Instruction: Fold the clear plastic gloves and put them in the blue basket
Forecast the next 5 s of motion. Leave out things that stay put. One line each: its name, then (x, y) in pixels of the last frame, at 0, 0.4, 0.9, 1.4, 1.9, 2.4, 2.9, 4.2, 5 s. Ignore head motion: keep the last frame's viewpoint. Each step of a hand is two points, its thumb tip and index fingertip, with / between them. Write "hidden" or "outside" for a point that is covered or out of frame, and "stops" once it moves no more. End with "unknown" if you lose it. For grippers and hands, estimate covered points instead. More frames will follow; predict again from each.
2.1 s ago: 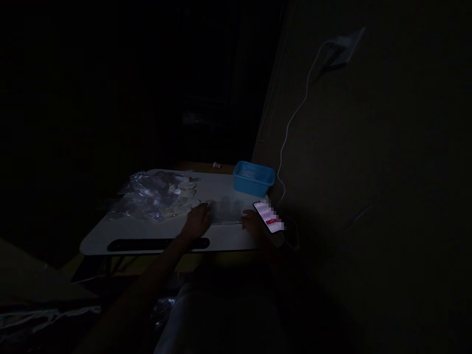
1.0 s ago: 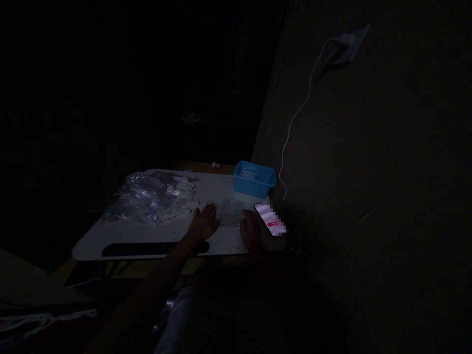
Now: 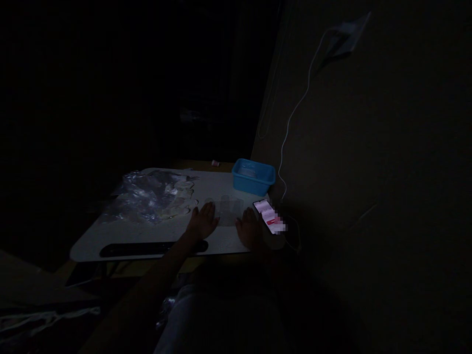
left hand: (217, 217)/(215, 206) (217, 218)/(215, 206) (217, 218)/(215, 206) (206, 209)/(208, 202) (227, 215)/(227, 206) (216, 212)/(214, 203) (208, 208)/(209, 202) (220, 216)/(215, 204) (220, 216)/(215, 204)
right hand: (237, 219)/(243, 210) (219, 214)/(221, 202) (227, 213)/(231, 203) (229, 212)/(232, 203) (230, 213)/(232, 203) (229, 212)/(233, 203) (230, 212)/(233, 203) (230, 213)/(234, 203) (225, 216)/(227, 206)

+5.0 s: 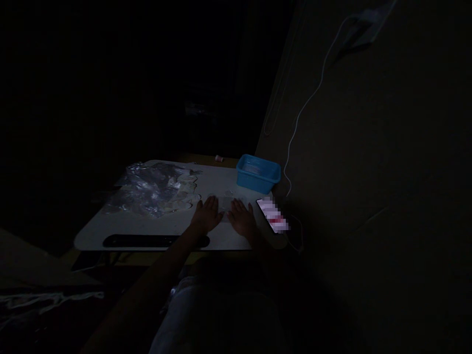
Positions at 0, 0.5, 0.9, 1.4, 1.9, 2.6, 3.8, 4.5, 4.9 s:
right hand: (228, 212)/(230, 202) (235, 208)/(242, 199) (229, 210)/(231, 198) (230, 210)/(235, 200) (234, 209)/(239, 200) (234, 209)/(239, 200) (224, 210)/(227, 201) (233, 209)/(237, 200) (233, 209)/(238, 200)

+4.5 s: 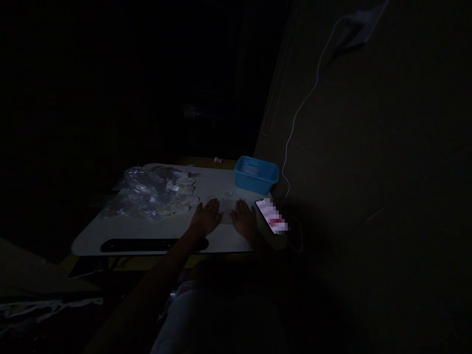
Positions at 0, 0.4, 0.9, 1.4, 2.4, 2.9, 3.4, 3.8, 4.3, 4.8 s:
right hand: (232, 211)/(236, 202) (232, 210)/(237, 201) (232, 211)/(236, 202) (233, 210)/(236, 201) (222, 213)/(226, 203) (231, 212)/(235, 202) (231, 212)/(236, 202) (232, 212)/(235, 203) (232, 213)/(237, 201) (242, 223)/(234, 211)

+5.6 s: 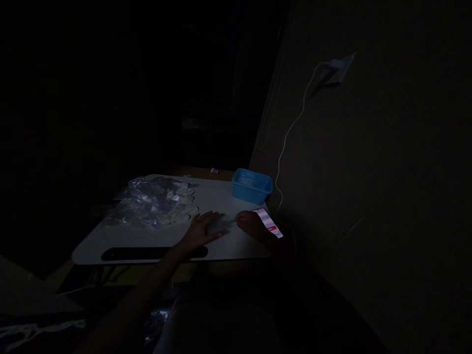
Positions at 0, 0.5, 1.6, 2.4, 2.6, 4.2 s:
clear plastic glove: (224, 221) (223, 221) (223, 236) (222, 229) (223, 226) (227, 225)
left hand: (220, 233)/(220, 215) (217, 213)/(211, 221) (222, 222)/(224, 218) (217, 219)/(213, 223) (215, 218)/(211, 222) (211, 217)/(215, 213)

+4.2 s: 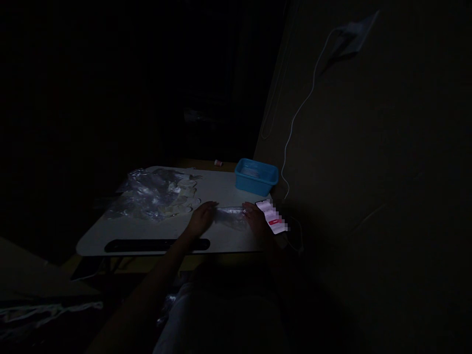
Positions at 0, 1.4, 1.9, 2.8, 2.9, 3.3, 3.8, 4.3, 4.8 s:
left hand: (213, 209)/(218, 205) (219, 222)/(222, 210) stops
right hand: (247, 210)/(245, 203) (231, 232)/(224, 224) (230, 228)/(224, 219) (241, 215)/(243, 207) (241, 215)/(243, 207) (244, 213)/(247, 204) (220, 222)/(221, 212) (241, 215)/(243, 207) (242, 214)/(245, 202)

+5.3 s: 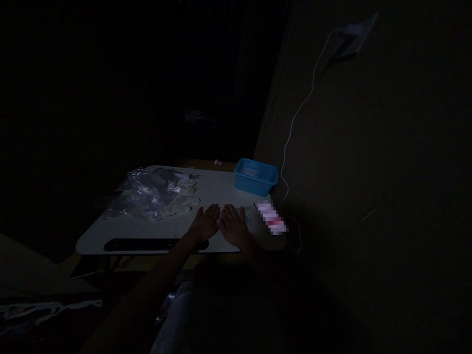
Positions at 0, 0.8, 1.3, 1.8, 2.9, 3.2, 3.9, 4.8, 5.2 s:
right hand: (218, 221)/(221, 210) (239, 215)/(244, 204) (222, 220)/(225, 210) (242, 213)/(246, 205) (241, 213)/(243, 205) (243, 211)/(248, 203) (230, 217)/(231, 208) (230, 215)/(223, 205) (231, 217)/(229, 215)

